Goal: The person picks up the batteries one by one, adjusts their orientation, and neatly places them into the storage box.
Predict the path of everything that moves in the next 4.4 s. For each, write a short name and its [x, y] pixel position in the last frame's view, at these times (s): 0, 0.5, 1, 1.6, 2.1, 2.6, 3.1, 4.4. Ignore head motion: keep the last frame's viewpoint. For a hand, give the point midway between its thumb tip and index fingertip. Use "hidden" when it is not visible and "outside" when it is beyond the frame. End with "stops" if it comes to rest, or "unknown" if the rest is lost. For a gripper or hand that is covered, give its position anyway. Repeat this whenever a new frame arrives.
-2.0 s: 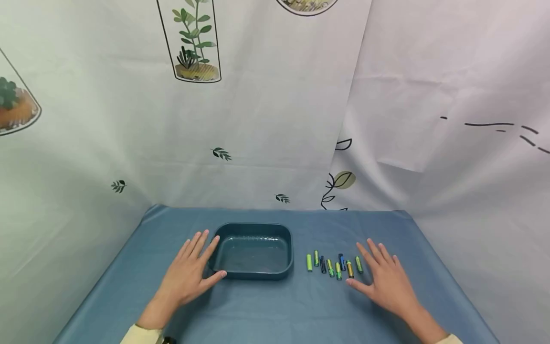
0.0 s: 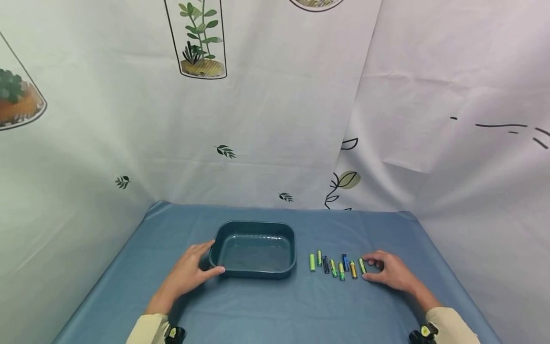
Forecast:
light green battery: [363, 267] [360, 255] [339, 236] [298, 223] [269, 219] [245, 223] [231, 233] [226, 248]
right hand: [360, 271] [358, 260] [336, 241] [295, 228] [264, 223] [240, 229] [225, 238] [219, 254]

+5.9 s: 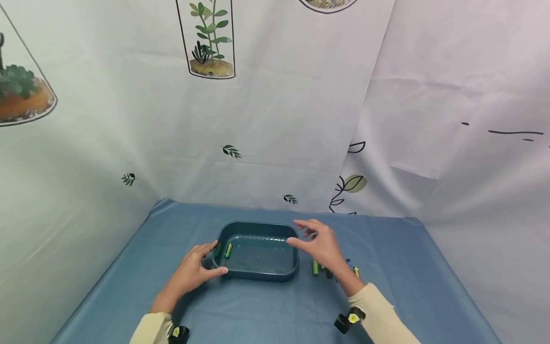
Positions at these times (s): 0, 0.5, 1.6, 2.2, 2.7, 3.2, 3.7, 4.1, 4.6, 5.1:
gold battery with green tip: [357, 272] [357, 272] [356, 273] [357, 271] [348, 256] [321, 239] [287, 231] [265, 227] [248, 231] [237, 237]
right hand: [286, 233] [332, 249] [353, 276] [354, 275] [345, 260] [316, 243] [283, 235] [260, 231] [242, 235] [231, 241]

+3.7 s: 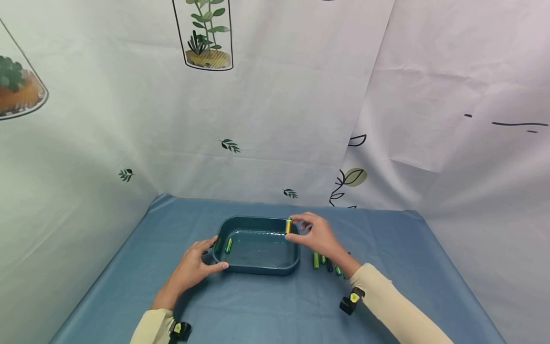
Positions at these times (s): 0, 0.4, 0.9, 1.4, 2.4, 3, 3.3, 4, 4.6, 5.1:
gold battery with green tip: [288, 226] [265, 222] [248, 227] [237, 233] [233, 244] stops
right hand: [284, 231] [260, 226] [242, 231] [230, 236] [226, 247] [226, 248] [230, 245] [288, 238] [338, 249] [347, 258]

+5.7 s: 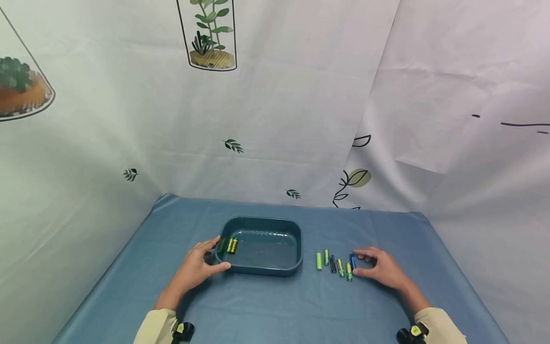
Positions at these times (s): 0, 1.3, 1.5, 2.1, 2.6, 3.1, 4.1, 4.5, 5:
blue battery: [353, 262] [349, 243] [341, 235] [308, 226] [282, 219] [261, 226] [243, 233] [241, 237] [239, 242]
right hand: [351, 264] [347, 248] [338, 240] [302, 230] [276, 223] [255, 229] [237, 237] [233, 241] [232, 247]

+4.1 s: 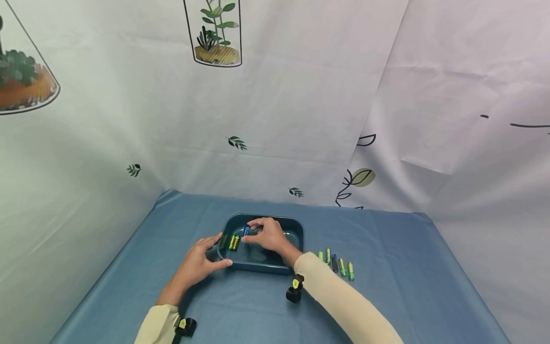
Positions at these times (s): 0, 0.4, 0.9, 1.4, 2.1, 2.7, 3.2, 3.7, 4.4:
blue battery: [246, 231] [243, 234] [242, 239] stops
right hand: [239, 234] [235, 238] [234, 244] [233, 246] [258, 233] [323, 238] [348, 258] [349, 270] [349, 275]

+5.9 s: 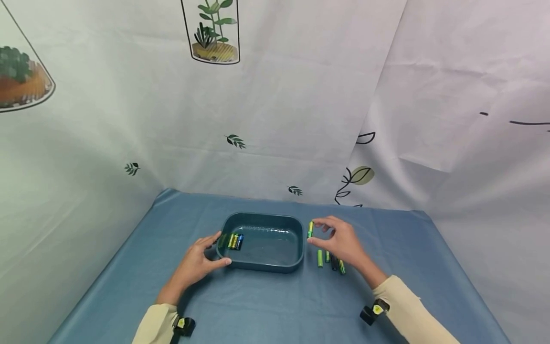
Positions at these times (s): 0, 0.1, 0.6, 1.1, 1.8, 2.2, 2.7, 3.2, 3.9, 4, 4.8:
yellow-green and teal battery: [310, 230] [305, 228] [282, 222] [265, 223] [250, 229] [246, 231] [244, 235] [244, 241] stops
right hand: [306, 234] [301, 233] [277, 226] [259, 226] [244, 233] [239, 234] [237, 239] [237, 245] [247, 232] [253, 230] [330, 244]

